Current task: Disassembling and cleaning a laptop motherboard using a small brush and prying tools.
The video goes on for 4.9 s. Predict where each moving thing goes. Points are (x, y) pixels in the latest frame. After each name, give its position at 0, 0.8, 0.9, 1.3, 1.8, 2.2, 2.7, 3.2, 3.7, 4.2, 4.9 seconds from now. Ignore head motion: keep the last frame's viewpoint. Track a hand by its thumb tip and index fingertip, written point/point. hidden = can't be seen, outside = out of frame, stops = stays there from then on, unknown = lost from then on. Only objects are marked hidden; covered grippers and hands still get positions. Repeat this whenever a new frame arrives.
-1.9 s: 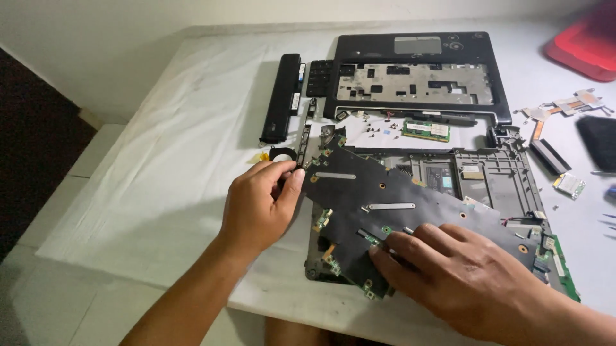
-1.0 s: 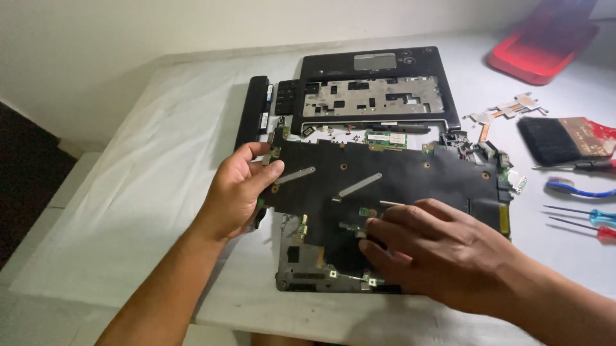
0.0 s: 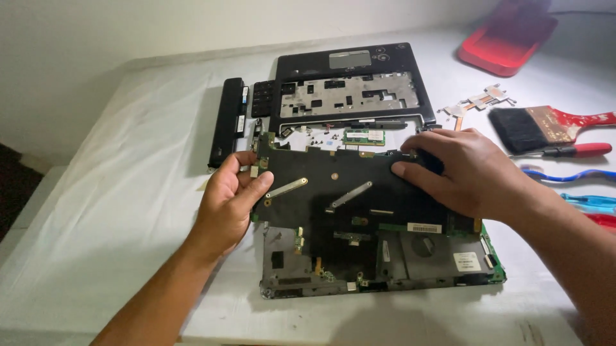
laptop motherboard: (364, 199) (365, 199) (367, 198) (367, 199) (366, 200) (366, 200) (366, 200) (392, 100) (371, 160) (356, 188) (373, 213)
blue toothbrush: (577, 176) (577, 176) (577, 176) (577, 176) (577, 176) (577, 176) (577, 176) (577, 176) (577, 176) (577, 176) (560, 171)
left hand: (267, 176)/(264, 160) (260, 172)/(259, 164) (257, 173)/(261, 161) (261, 177)/(266, 160) (276, 190)/(267, 158) (272, 178)/(265, 161) (284, 187)/(272, 161) (233, 156)/(249, 141) (230, 145)/(241, 135) (266, 187)/(246, 138) (282, 237)/(265, 144)
right hand: (399, 169)/(405, 151) (404, 174)/(404, 146) (407, 170)/(405, 148) (404, 179)/(409, 148) (404, 187)/(415, 153) (397, 183)/(412, 149) (401, 186)/(408, 147) (513, 133)/(504, 125) (445, 159)/(478, 151) (400, 220)/(412, 234) (520, 175)/(515, 161)

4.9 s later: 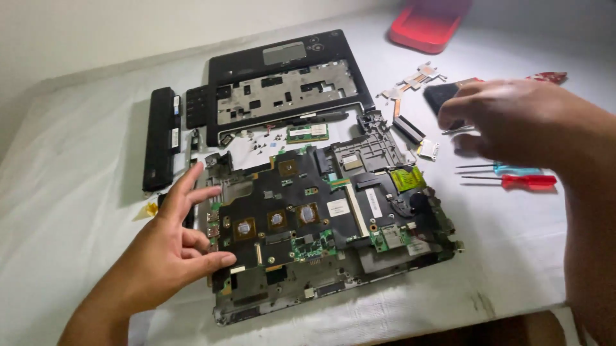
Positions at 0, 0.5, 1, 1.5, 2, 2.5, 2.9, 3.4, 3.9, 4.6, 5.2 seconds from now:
blue toothbrush: (483, 146) (490, 139) (462, 95) (461, 101) (444, 109) (486, 124) (498, 139) stops
red-handled paintbrush: (472, 88) (472, 88) (472, 88) (472, 88) (472, 88) (472, 88) (472, 88) (493, 93) (507, 72) (519, 39) (485, 57)
left hand: (231, 259)/(197, 160) (230, 243)/(209, 159) (245, 196)/(233, 100) (348, 117)/(356, 46) (360, 120)/(373, 58) (366, 122)/(376, 60) (369, 127)/(381, 67) (377, 125)/(390, 63) (376, 122)/(387, 65) (383, 123)/(390, 67) (374, 126)/(378, 46)
right hand: (458, 151)/(452, 138) (516, 133)/(504, 140) (472, 109)/(473, 111) (466, 100)/(445, 98) (459, 111)/(435, 110) (500, 125)/(483, 129) (510, 104)/(493, 68) (520, 92)/(500, 82) (536, 51)/(514, 50) (487, 51)/(504, 29) (470, 42)/(503, 41)

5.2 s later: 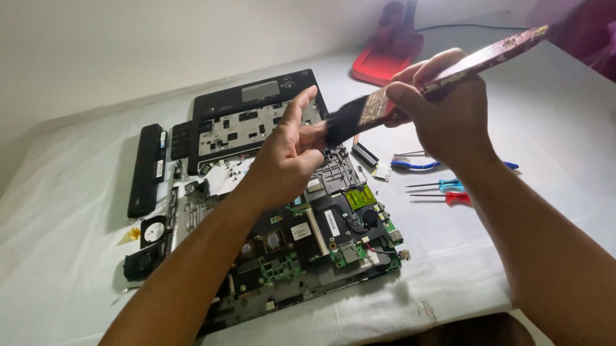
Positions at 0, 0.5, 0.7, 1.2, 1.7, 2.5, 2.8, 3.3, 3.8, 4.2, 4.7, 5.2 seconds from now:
red-handled paintbrush: (399, 98) (397, 98) (403, 95) (405, 102) (413, 98) (550, 52) (583, 34) outside (347, 146) (140, 258) (125, 304) (215, 273)
heatsink with copper pipe: (358, 142) (358, 142) (358, 142) (358, 142) (358, 142) (373, 110) (376, 104) (373, 87) (269, 131) (240, 156) (235, 159) (236, 160)
left hand: (316, 155)/(317, 91) (313, 155)/(307, 93) (313, 158)/(314, 97) (323, 157)/(337, 109) (316, 165)/(340, 137) (368, 113)/(361, 108) (371, 115)/(364, 111) (372, 99)/(364, 88) (286, 142)/(272, 105) (271, 168)/(247, 138) (265, 170)/(241, 139) (264, 170)/(244, 137)
right hand: (390, 86)/(414, 84) (402, 79)/(433, 78) (384, 85)/(420, 80) (404, 87)/(423, 92) (407, 79)/(419, 75) (472, 57)/(497, 52) (478, 47)/(503, 43) (521, 31)/(540, 27) (434, 82)/(436, 79) (359, 179)/(360, 161) (378, 198)/(379, 185) (360, 212)/(359, 196)

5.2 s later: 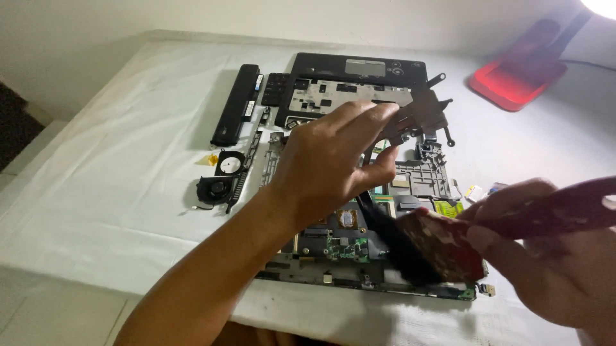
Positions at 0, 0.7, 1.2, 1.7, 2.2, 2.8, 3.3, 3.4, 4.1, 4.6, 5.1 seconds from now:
red-handled paintbrush: (467, 245) (475, 228) (467, 242) (487, 228) (495, 196) (546, 155) (496, 213) (492, 209) (502, 195) (536, 156) (553, 164)
heatsink with copper pipe: (399, 127) (395, 129) (398, 140) (370, 114) (386, 152) (394, 177) (391, 150) (390, 153) (386, 158) (397, 160) (384, 160)
left hand: (394, 148)/(393, 107) (396, 149)/(396, 106) (400, 161)/(401, 117) (365, 137)/(375, 96) (380, 170)/(401, 137) (388, 186)/(403, 173) (377, 177)/(398, 156) (378, 181)/(398, 160) (379, 171)/(395, 144) (387, 182)/(403, 157) (370, 180)/(396, 152)
right hand: (480, 231)/(483, 213) (510, 210)/(522, 190) (485, 227)/(493, 212) (522, 216)/(529, 193) (548, 194)/(570, 170) (604, 190)/(614, 164) (539, 212)/(566, 206) (545, 216)/(541, 214) (553, 206)/(573, 186) (583, 183)/(598, 169) (611, 191)/(585, 181)

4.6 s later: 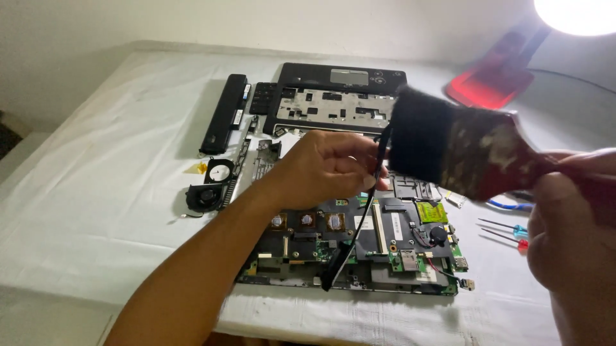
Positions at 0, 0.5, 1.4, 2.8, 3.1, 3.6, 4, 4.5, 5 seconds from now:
red-handled paintbrush: (505, 157) (521, 164) (473, 172) (486, 148) (521, 143) (512, 138) (508, 142) (492, 147) (484, 158)
heatsink with copper pipe: (380, 163) (368, 164) (364, 166) (382, 160) (367, 144) (359, 140) (360, 140) (367, 139) (359, 136)
left hand: (371, 185)/(386, 160) (356, 183)/(379, 156) (368, 175)/(381, 107) (379, 181)/(382, 99) (372, 160)/(363, 102) (351, 141)/(353, 123) (350, 137)/(374, 135) (361, 136)/(375, 139) (350, 137)/(363, 137)
right hand: (546, 180)/(558, 167) (571, 187)/(549, 179) (482, 198)/(526, 191) (506, 169)/(534, 171) (546, 180)/(575, 167) (539, 161)/(573, 158) (541, 172)/(573, 163) (512, 171)/(550, 168) (502, 175)/(539, 172)

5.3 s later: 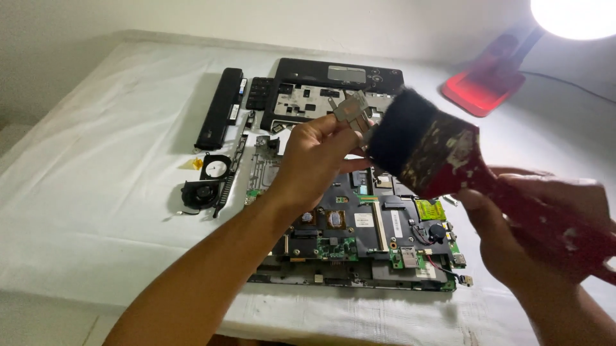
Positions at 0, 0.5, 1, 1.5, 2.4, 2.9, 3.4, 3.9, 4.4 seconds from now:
red-handled paintbrush: (462, 165) (506, 147) (475, 166) (503, 156) (451, 188) (506, 154) (512, 139) (490, 160) (510, 141)
heatsink with copper pipe: (361, 127) (357, 126) (350, 120) (353, 119) (347, 114) (341, 108) (348, 117) (369, 133) (364, 128)
left hand: (365, 131)/(375, 124) (349, 125)/(364, 116) (343, 120)/(354, 120) (341, 119)/(357, 116) (343, 120)/(353, 131) (331, 108)/(347, 100) (338, 115)/(351, 118) (360, 138)/(358, 153) (355, 132)/(364, 134)
right hand: (469, 186)/(484, 186) (528, 177)/(561, 165) (487, 186)/(504, 183) (513, 183)/(558, 181) (467, 231)/(495, 208) (521, 183)/(552, 177) (534, 162)/(555, 156) (505, 173)/(546, 164) (518, 159)/(553, 152)

